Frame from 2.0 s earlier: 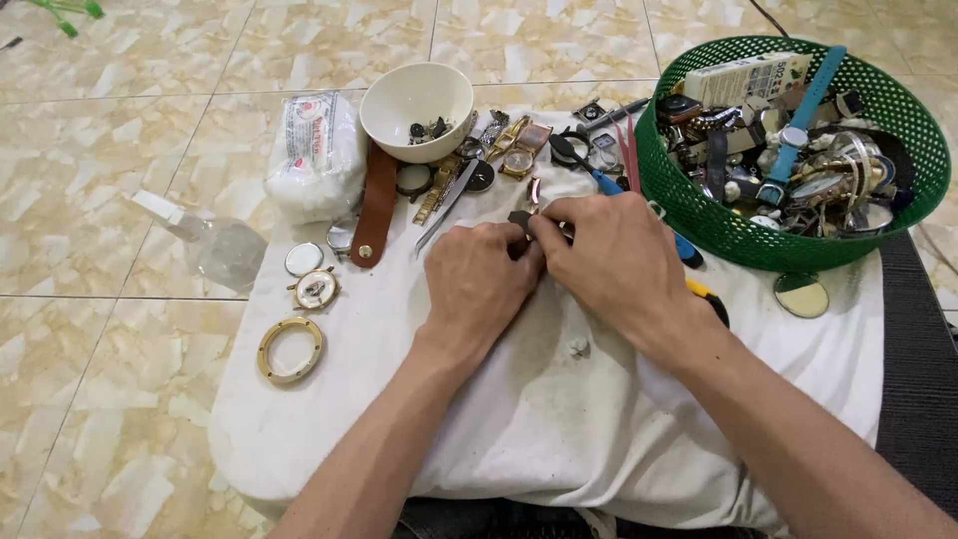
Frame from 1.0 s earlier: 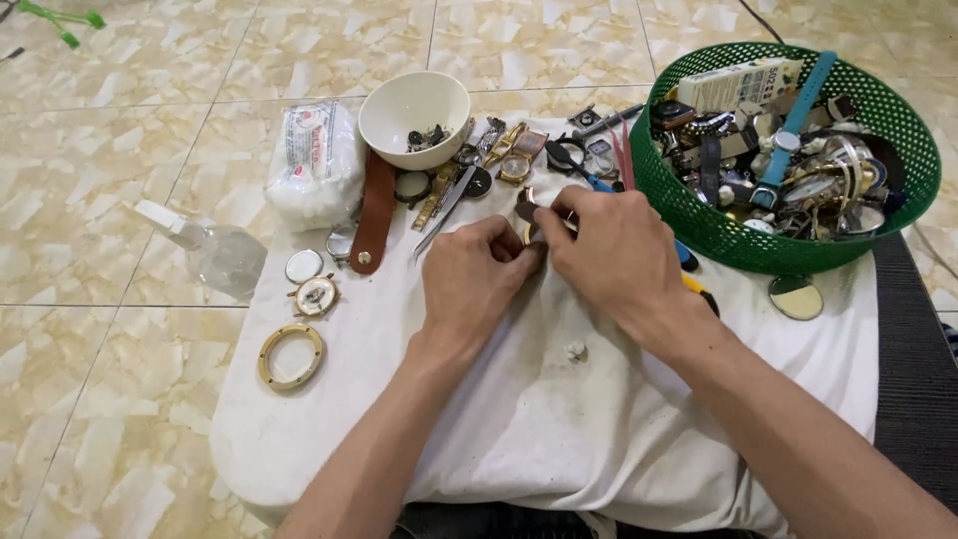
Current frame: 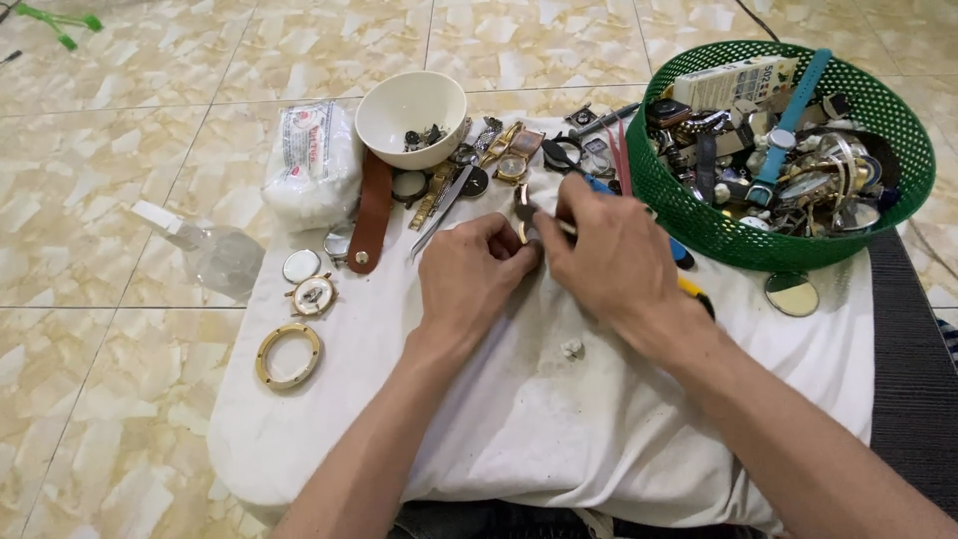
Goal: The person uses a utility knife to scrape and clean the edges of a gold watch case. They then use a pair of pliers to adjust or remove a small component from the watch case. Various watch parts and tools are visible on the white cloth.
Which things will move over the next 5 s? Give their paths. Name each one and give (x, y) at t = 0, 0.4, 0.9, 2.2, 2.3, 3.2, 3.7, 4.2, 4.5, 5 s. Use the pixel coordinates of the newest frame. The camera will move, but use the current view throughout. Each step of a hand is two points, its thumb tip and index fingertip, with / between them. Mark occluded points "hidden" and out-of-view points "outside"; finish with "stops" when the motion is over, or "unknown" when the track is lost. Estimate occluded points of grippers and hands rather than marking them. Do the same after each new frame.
left hand: (534, 255)/(518, 258) (534, 251)/(514, 259) (546, 243)/(517, 255) (552, 259)/(538, 235) (546, 263)/(538, 237) (532, 246)/(527, 230) stops
right hand: (543, 221)/(569, 225) (537, 220)/(561, 226) (548, 242)/(557, 225) (559, 237)/(557, 237) (572, 234)/(566, 238) (547, 222)/(551, 233) (541, 228)/(543, 247) (548, 224)/(545, 245) (542, 225)/(545, 242) (546, 233)/(550, 252)

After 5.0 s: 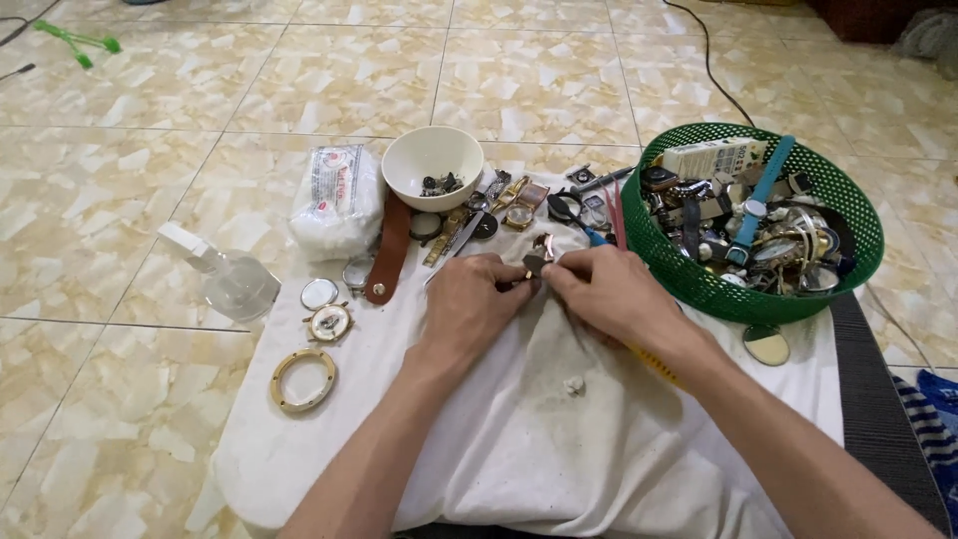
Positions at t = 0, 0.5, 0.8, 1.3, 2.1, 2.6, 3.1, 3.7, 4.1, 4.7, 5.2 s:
yellow and black utility knife: (557, 271) (583, 258) (584, 257) (583, 259) (582, 256) (582, 263) (580, 261) (568, 258) (552, 254) (558, 252) (560, 253)
right hand: (552, 274)/(552, 291) (582, 260)/(593, 265) (578, 262)/(594, 260) (578, 262)/(592, 264) (577, 258)/(592, 252) (576, 266)/(592, 263) (575, 268)/(591, 262) (556, 264)/(567, 259) (545, 251)/(556, 258) (546, 251)/(567, 252) (547, 253)/(573, 256)

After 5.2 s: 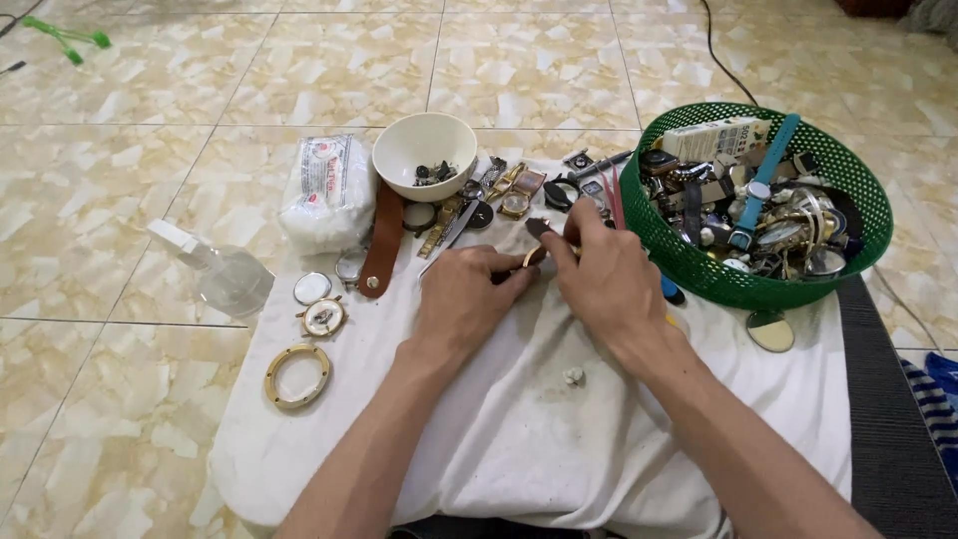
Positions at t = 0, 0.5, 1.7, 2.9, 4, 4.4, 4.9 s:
right hand: (544, 242)/(571, 244) (554, 240)/(570, 248) (543, 242)/(563, 249) (553, 243)/(562, 249) (559, 257)/(564, 260) (561, 254)/(566, 257) (571, 247)/(571, 251)

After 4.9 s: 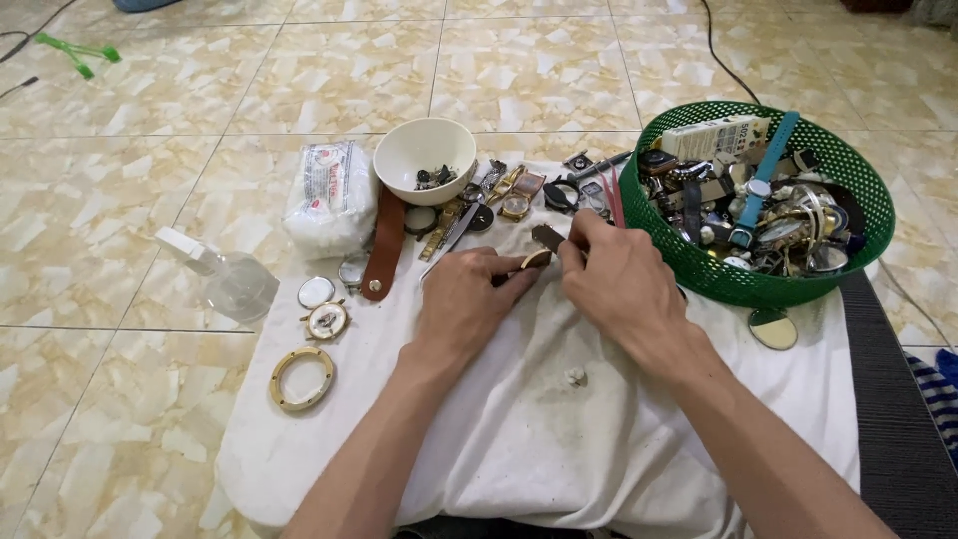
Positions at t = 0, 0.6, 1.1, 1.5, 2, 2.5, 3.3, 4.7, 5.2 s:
yellow and black utility knife: (566, 247) (550, 263) (554, 265) (569, 250) (568, 254) (559, 258) (560, 255) (564, 252) (545, 265)
right hand: (572, 250)/(572, 253) (547, 271)/(553, 274) (548, 272)/(556, 274) (566, 256)/(571, 259) (563, 260)/(571, 262) (551, 266)/(561, 268) (556, 259)/(566, 263) (558, 255)/(570, 256) (533, 270)/(551, 273)

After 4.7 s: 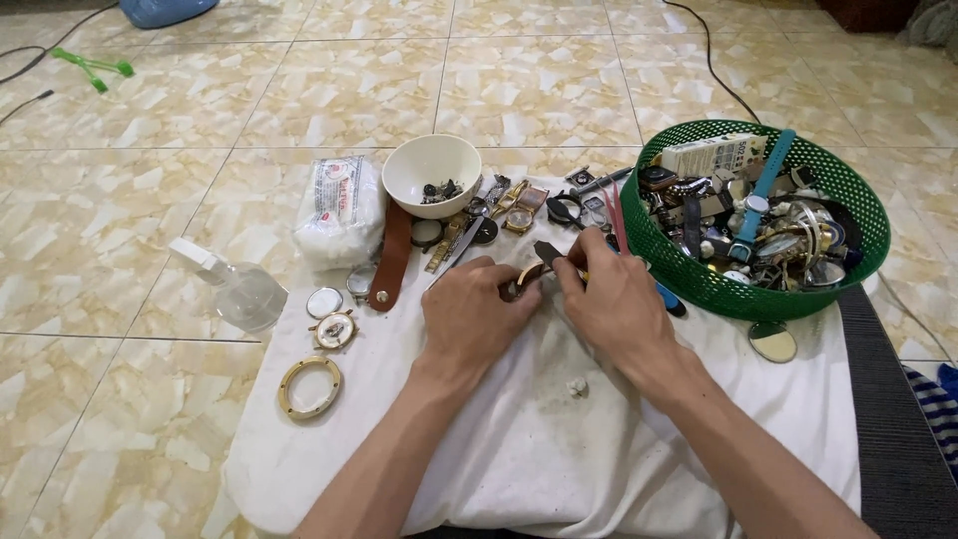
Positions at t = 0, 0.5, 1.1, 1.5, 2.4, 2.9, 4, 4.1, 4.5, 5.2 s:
yellow and black utility knife: (566, 264) (547, 276) (549, 280) (556, 267) (564, 265) (557, 266) (554, 268) (556, 263) (543, 278) (567, 262)
right hand: (560, 266)/(572, 267) (535, 281)/(554, 283) (541, 282)/(558, 285) (548, 271)/(566, 275) (556, 271)/(574, 273) (548, 271)/(566, 273) (544, 273)/(566, 274) (550, 264)/(567, 269) (530, 280)/(548, 284) (556, 269)/(576, 272)

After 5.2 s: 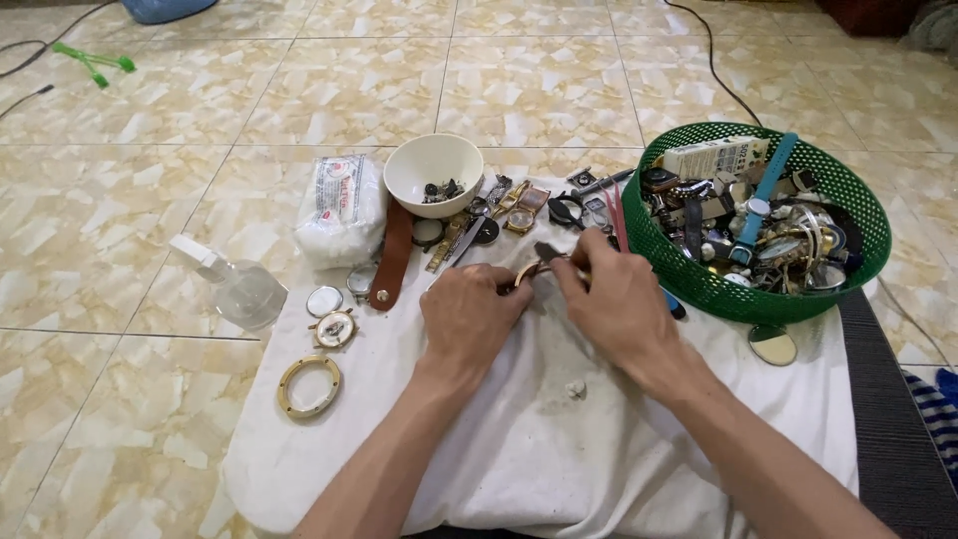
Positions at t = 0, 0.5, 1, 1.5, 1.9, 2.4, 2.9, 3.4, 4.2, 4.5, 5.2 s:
yellow and black utility knife: (567, 262) (554, 269) (549, 270) (562, 266) (549, 270) (545, 275) (563, 262) (541, 279) (554, 265) (544, 271) (564, 263)
right hand: (557, 269)/(576, 272) (543, 273)/(564, 279) (537, 274)/(557, 280) (553, 266)/(572, 275) (537, 276)/(559, 280) (537, 281)/(554, 287) (553, 265)/(573, 270) (530, 286)/(546, 291) (542, 265)/(561, 272) (535, 272)/(554, 278) (553, 268)/(576, 272)

